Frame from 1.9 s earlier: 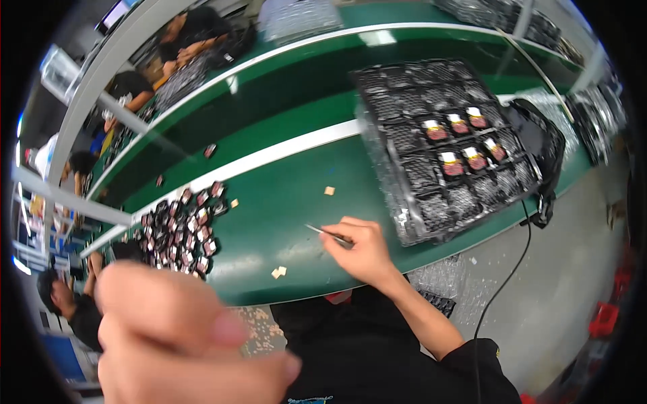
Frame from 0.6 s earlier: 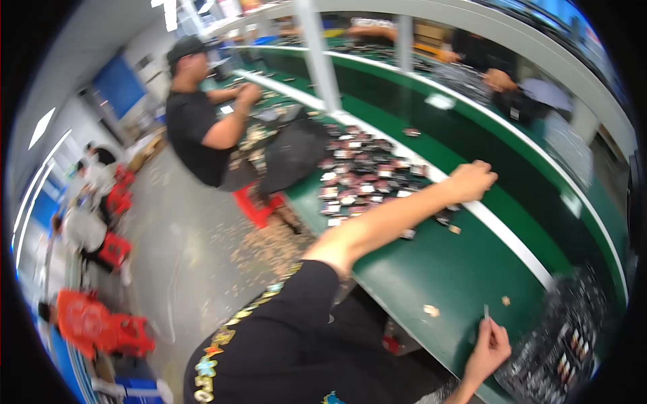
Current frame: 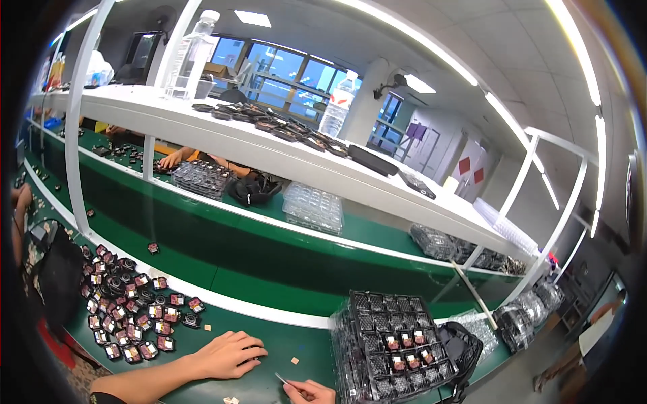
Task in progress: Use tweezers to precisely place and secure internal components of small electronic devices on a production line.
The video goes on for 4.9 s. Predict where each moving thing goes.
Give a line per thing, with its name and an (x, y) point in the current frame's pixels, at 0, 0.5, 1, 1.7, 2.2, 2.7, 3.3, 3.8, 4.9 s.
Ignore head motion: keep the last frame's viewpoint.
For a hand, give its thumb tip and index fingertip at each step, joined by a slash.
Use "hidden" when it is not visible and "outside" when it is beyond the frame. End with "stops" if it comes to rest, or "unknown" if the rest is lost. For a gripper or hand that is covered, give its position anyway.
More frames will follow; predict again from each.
metal tweezers: (291, 386) (292, 381) (284, 385) (286, 385) (279, 380) (282, 385) (282, 387) (287, 378) (280, 377)
open black smartwatch case: hidden (249, 353) (258, 378) (261, 375) (260, 375) (258, 376) (257, 377) (253, 376) (412, 313)
left hand: (261, 365)/(264, 354) (237, 372)/(252, 348) (248, 390)/(262, 370) (248, 390)/(260, 367) (248, 389)/(257, 367) (246, 391)/(257, 369) (247, 390)/(257, 372) (241, 386)/(250, 366) (355, 282)/(364, 270)
right hand: (285, 385)/(287, 381) (287, 380)/(289, 376) (286, 387)/(286, 380) (282, 385)/(280, 379) (284, 386)/(279, 375) (281, 387)/(278, 380) (282, 387)/(278, 381) (282, 375)/(282, 368) (278, 377)/(278, 371)

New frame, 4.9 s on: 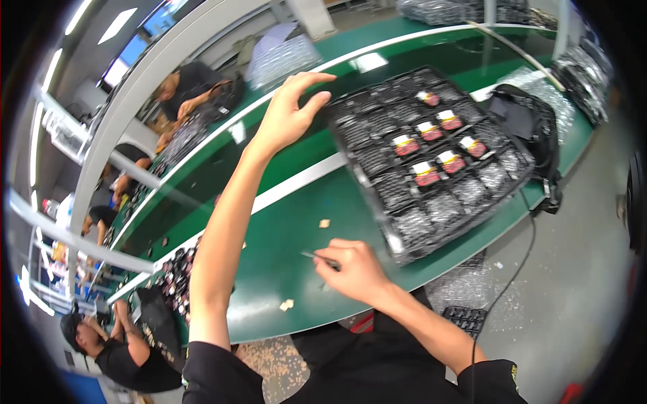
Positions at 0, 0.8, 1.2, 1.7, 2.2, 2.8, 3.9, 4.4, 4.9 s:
metal tweezers: (321, 260) (330, 256) (333, 256) (334, 252) (328, 266) (326, 265) (329, 271) (330, 264) (335, 258)
open black smartwatch case: hidden hidden (243, 203) (286, 257) (299, 268) (299, 267) (299, 273) (299, 270) (290, 243)
left hand: (328, 102)/(331, 81) (239, 195)/(238, 184) (256, 208)/(248, 187) (296, 271)/(291, 241) (303, 287)/(303, 256) (302, 286)/(299, 255) (301, 290)/(300, 264) (305, 287)/(303, 261) (295, 257)/(288, 232)
right hand: (318, 261)/(316, 253) (326, 257)/(325, 248) (329, 256)/(328, 248) (330, 254)/(329, 246) (327, 266)/(321, 260) (330, 265)/(318, 256) (330, 271)/(320, 265) (328, 264)/(321, 256) (327, 259)/(324, 251)

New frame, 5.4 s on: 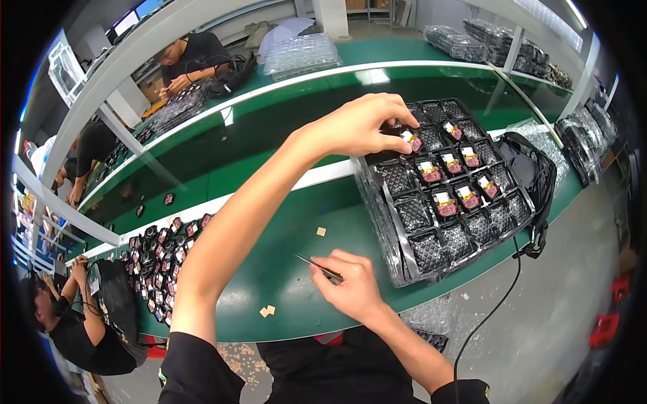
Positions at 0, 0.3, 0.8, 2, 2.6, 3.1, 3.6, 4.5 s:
open black smartwatch case: (169, 199) (169, 199) (175, 191) (287, 268) (289, 267) (286, 270) (285, 270) (284, 258)
left hand: (407, 151)/(414, 128) (331, 132)/(336, 114) (184, 197)/(181, 187) (289, 289)/(295, 258) (290, 290)/(291, 255) (286, 293)/(290, 259) (287, 292)/(291, 263) (285, 271)/(283, 246)
right hand: (314, 269)/(313, 259) (320, 267)/(319, 257) (319, 267)/(318, 257) (325, 275)/(318, 266) (324, 274)/(315, 264) (323, 276)/(313, 266) (323, 277)/(312, 268) (316, 266)/(315, 257)

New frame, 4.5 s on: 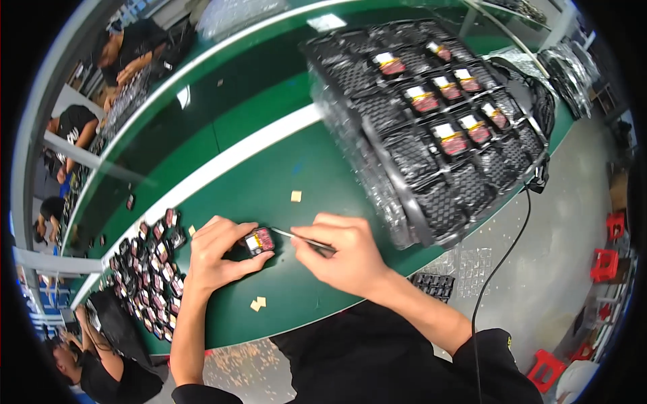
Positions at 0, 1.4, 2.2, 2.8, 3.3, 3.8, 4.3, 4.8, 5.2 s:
metal tweezers: (304, 240) (322, 228) (314, 228) (311, 250) (303, 247) (308, 251) (308, 253) (312, 254) (309, 240)
open black smartwatch case: (259, 241) (426, 57) stops
open black smartwatch case: (130, 201) (178, 186) (269, 244) (277, 252) (276, 251) (273, 255) (273, 257) (273, 258) (264, 247)
left hand: (266, 252)/(255, 224) (186, 187)/(185, 167) (266, 265)/(267, 224) (275, 275)/(272, 237) (275, 277)/(270, 236) (268, 286)/(266, 238) (271, 285)/(266, 242) (272, 285)/(268, 243) (267, 263)/(258, 231)
right hand: (299, 241)/(296, 230) (314, 230)/(311, 220) (312, 231)/(309, 221) (314, 248)/(298, 238) (313, 249)/(294, 240) (312, 254)/(297, 247) (315, 253)/(297, 248) (314, 251)/(300, 245) (304, 238)/(298, 229)

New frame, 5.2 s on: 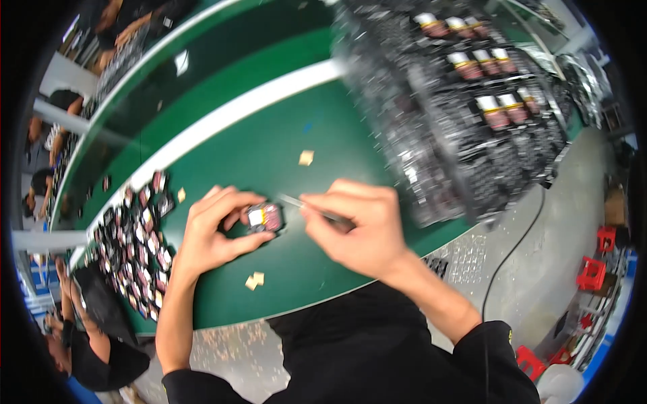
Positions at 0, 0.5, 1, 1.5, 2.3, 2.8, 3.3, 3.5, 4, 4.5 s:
metal tweezers: (316, 211) (311, 208) (312, 210) (317, 205) (328, 197) (320, 200) (322, 214) (318, 217) stops
open black smartwatch case: (264, 217) outside (457, 3) stops
open black smartwatch case: (106, 183) (106, 183) (106, 183) (144, 187) (272, 200) (282, 197) (283, 216) (283, 217) (283, 215) (276, 224)
left hand: (265, 236)/(258, 200) (447, 18)/outside outside (127, 163)/(118, 164) (257, 194)/(256, 186) (286, 221)/(267, 175) (278, 241)/(278, 200) (279, 244)/(278, 200) (276, 243)/(274, 200) (275, 257)/(273, 204)
right hand: (310, 209)/(305, 198) (304, 209)/(300, 195) (306, 210)/(303, 197) (311, 207)/(309, 196) (322, 200)/(319, 187) (321, 204)/(315, 191) (325, 215)/(315, 205) (321, 218)/(309, 210) (323, 216)/(308, 204) (319, 223)/(306, 214)

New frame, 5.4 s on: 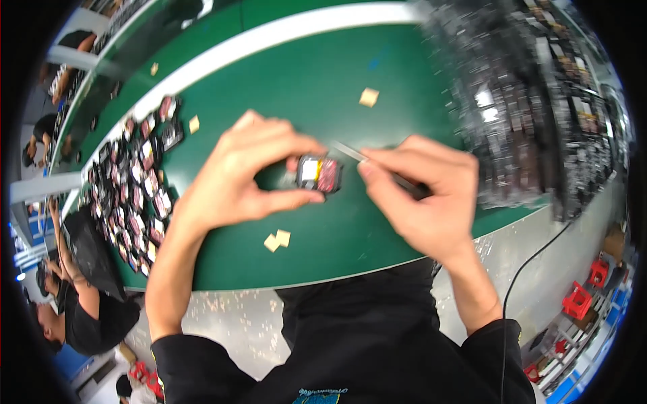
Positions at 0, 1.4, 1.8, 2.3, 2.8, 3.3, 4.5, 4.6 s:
metal tweezers: (379, 169) (360, 169) (370, 161) (371, 157) (379, 154) (372, 165) (339, 175) (338, 174)
open black smartwatch case: (318, 174) (559, 11) (559, 11) (559, 11) (559, 11) hidden hidden hidden
open black smartwatch case: (115, 89) (115, 89) (105, 102) (106, 112) (195, 191) (279, 171) (302, 178) (302, 179)
left hand: (310, 200)/(319, 151) (199, 17)/(198, 6) (131, 91)/(122, 88) (131, 103)/(123, 103) (251, 178)/(249, 137) (290, 187)/(292, 139) (295, 208)/(298, 156) (295, 209)/(298, 157)
right hand: (372, 165)/(369, 153) (352, 170)/(350, 154) (361, 163)/(360, 147) (363, 159)/(362, 144) (372, 157)/(374, 142) (365, 166)/(364, 149) (352, 180)/(338, 164) (350, 179)/(335, 164)

